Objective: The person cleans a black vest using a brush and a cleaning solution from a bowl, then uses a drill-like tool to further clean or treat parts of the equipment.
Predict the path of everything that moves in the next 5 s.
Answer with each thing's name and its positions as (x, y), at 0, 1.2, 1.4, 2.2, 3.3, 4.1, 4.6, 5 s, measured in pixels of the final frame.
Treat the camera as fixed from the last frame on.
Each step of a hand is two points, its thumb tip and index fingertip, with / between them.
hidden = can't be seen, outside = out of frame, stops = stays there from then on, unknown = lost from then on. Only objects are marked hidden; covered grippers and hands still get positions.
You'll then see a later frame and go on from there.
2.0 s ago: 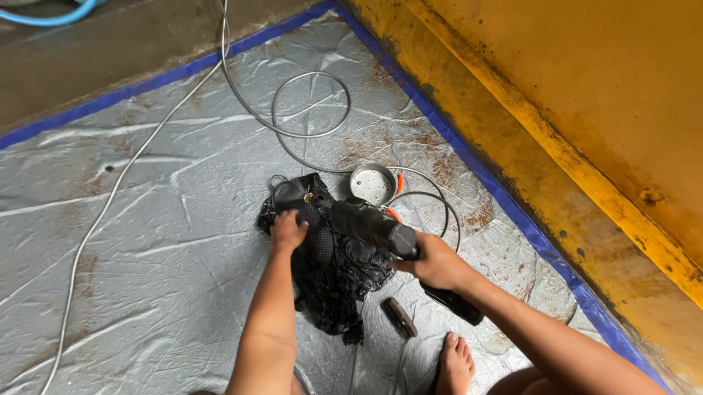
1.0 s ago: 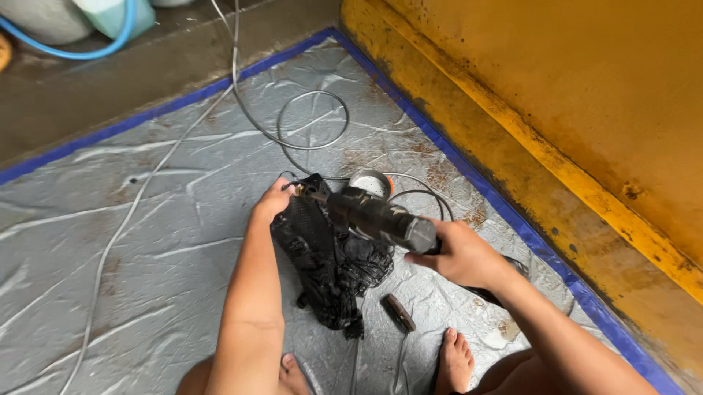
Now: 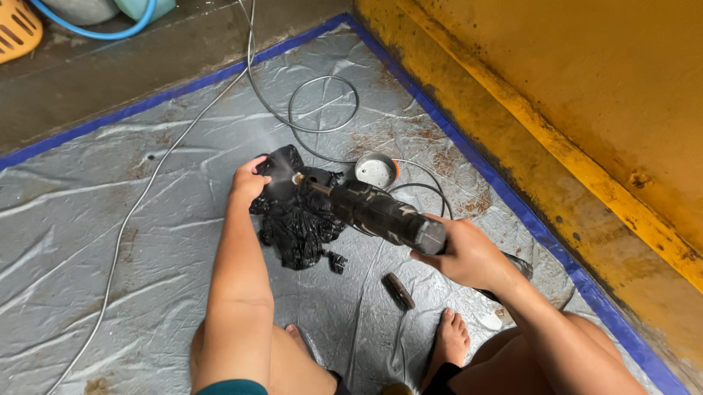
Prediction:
black vest: (297, 211) (298, 206) (295, 209) (298, 206) (294, 192) (291, 190) (293, 194) (295, 194)
black cordless pressure washer gun: (395, 219) (386, 243) (387, 240) (395, 232) (393, 230) (390, 227) (372, 224) (368, 220)
left hand: (271, 177)/(266, 159) (270, 180)/(265, 163) (270, 181)/(253, 167) (269, 149)/(267, 144) (272, 198)/(254, 193) (258, 195)/(244, 192) (274, 190)/(262, 197) (269, 193)/(260, 194)
right hand: (415, 259)/(419, 245) (422, 271)/(406, 251) (418, 270)/(408, 253) (417, 263)/(416, 244) (421, 257)/(411, 237) (413, 256)/(410, 236) (393, 254)/(392, 234) (386, 251)/(387, 223)

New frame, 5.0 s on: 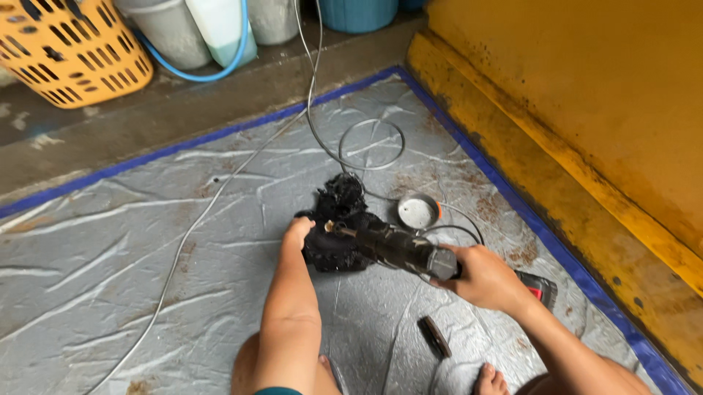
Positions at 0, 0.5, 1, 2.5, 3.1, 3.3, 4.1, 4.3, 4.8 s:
black vest: (338, 224) (337, 222) (323, 215) (323, 234) (327, 232) (324, 231) (321, 220) (322, 212) (325, 198)
black cordless pressure washer gun: (415, 253) (413, 252) (418, 235) (410, 238) (401, 229) (410, 232) (409, 258) (412, 251) (412, 263)
left hand: (315, 220)/(306, 221) (318, 214)/(306, 211) (306, 165)/(309, 151) (308, 202)/(304, 183) (307, 192)/(310, 186) (302, 189)/(303, 181) (309, 177)/(303, 169) (308, 166)/(301, 159) (310, 154)/(303, 152)
right hand: (432, 285)/(433, 258) (434, 283)/(440, 269) (430, 273)/(443, 266) (432, 270)/(426, 237) (420, 255)/(415, 229) (429, 261)/(424, 234) (434, 285)/(427, 256) (435, 280)/(427, 255) (439, 288)/(429, 262)

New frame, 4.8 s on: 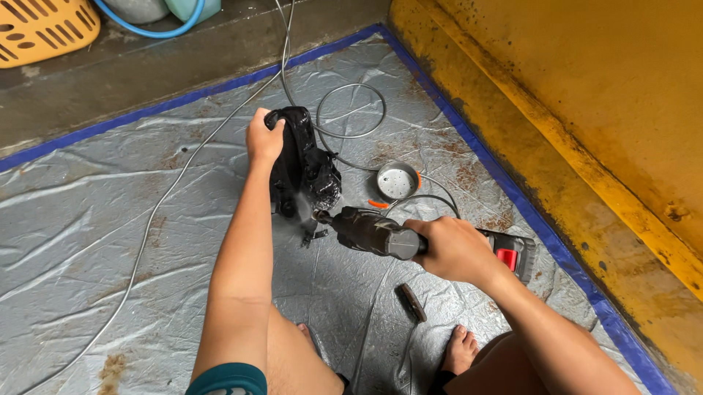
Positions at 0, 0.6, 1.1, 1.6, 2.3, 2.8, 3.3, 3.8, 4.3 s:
black vest: (301, 168) (297, 168) (298, 168) (304, 172) (296, 189) (296, 188) (296, 187) (296, 186) (295, 179)
black cordless pressure washer gun: (387, 236) (377, 241) (393, 222) (411, 207) (401, 213) (403, 212) (390, 207) (395, 209) (398, 192)
left hand: (282, 120)/(275, 117) (281, 121)/(271, 121) (281, 122)/(282, 114) (295, 144)/(276, 126) (273, 151)/(272, 146) (271, 149)/(273, 145) (273, 150)/(275, 146) (275, 145)/(276, 141) (271, 136)/(272, 130)
right hand: (413, 261)/(404, 234) (413, 261)/(395, 242) (419, 248)/(412, 225) (429, 238)/(438, 224) (424, 246)/(420, 213) (420, 239)/(423, 218) (403, 235)/(409, 219) (404, 229)/(410, 213) (411, 220)/(418, 206)

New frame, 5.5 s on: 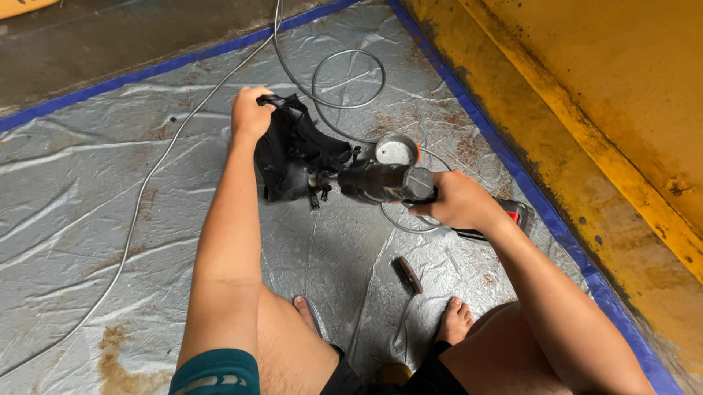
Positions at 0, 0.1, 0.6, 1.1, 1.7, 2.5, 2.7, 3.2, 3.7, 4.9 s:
black vest: (297, 150) (296, 142) (275, 124) (277, 119) (277, 117) (306, 204) (308, 218) (308, 223) (311, 223) (303, 148)
black cordless pressure washer gun: (395, 183) (393, 191) (396, 181) (394, 179) (405, 179) (401, 198) (396, 195) (366, 202) (364, 198) (405, 217)
left hand: (273, 104)/(276, 98) (267, 96)/(272, 88) (238, 65)/(247, 55) (239, 58)/(247, 49) (238, 51)/(246, 45) (304, 190)/(311, 187) (339, 231)/(348, 232) (349, 242)/(355, 241) (349, 240)/(354, 238) (281, 102)/(281, 103)
right hand: (411, 213)/(422, 200) (410, 215)/(414, 199) (409, 213)/(422, 201) (408, 210)/(420, 198) (423, 208)/(432, 193) (398, 219)/(403, 216) (400, 223)/(402, 216) (375, 230)/(380, 227) (370, 226)/(377, 218) (423, 243)/(431, 235)

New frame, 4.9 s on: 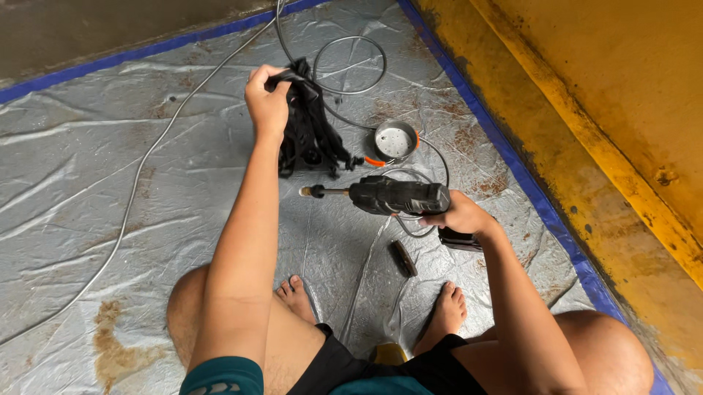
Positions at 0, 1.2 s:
black vest: (308, 125) (308, 171)
black cordless pressure washer gun: (404, 199) (399, 182)
left hand: (289, 79)/(288, 79) (288, 147)/(279, 136)
right hand: (421, 224)/(429, 217) (420, 210)/(426, 196)

